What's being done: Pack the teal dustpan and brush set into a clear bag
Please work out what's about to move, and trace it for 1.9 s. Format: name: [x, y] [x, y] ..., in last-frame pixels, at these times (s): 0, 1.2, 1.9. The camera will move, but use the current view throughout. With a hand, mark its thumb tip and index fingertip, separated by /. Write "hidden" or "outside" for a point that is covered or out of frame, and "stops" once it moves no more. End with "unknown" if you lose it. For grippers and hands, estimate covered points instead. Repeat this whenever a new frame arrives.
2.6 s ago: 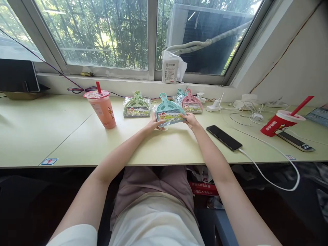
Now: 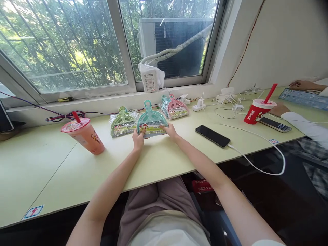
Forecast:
left hand: [146, 128]/[143, 129] [145, 127]/[144, 129] [139, 130]/[139, 132]

